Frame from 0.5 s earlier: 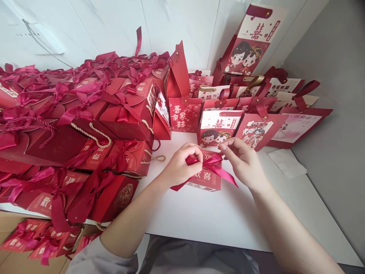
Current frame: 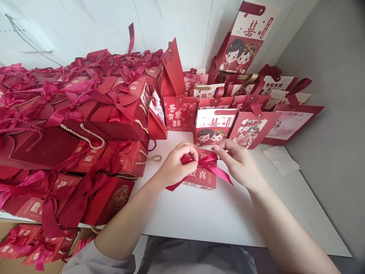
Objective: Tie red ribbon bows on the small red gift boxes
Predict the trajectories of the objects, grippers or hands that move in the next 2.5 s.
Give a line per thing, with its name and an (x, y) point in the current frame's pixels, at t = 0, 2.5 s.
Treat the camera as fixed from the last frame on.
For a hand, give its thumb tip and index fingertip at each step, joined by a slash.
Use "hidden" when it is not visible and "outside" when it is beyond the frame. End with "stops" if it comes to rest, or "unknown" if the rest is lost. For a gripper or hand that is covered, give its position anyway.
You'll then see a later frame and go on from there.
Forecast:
small red gift box with ribbon bow: (200, 170) (202, 148)
left hand: (194, 163)/(195, 163) (195, 171)/(180, 128)
right hand: (214, 145)/(216, 155) (222, 142)/(204, 135)

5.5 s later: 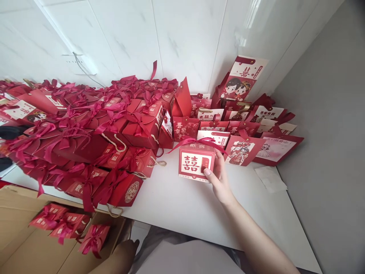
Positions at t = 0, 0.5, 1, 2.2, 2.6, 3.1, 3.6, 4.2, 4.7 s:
small red gift box with ribbon bow: (196, 161) (194, 162) (194, 161) (195, 154) (191, 151) (192, 149) (197, 151) (183, 144) (192, 156)
right hand: (204, 167)/(209, 151) (202, 169)/(206, 153) (203, 167)/(207, 151) (207, 166)/(209, 146) (204, 167)/(208, 147) (205, 165)/(207, 146) (207, 169)/(219, 142) (201, 173)/(205, 152) (209, 173)/(216, 148)

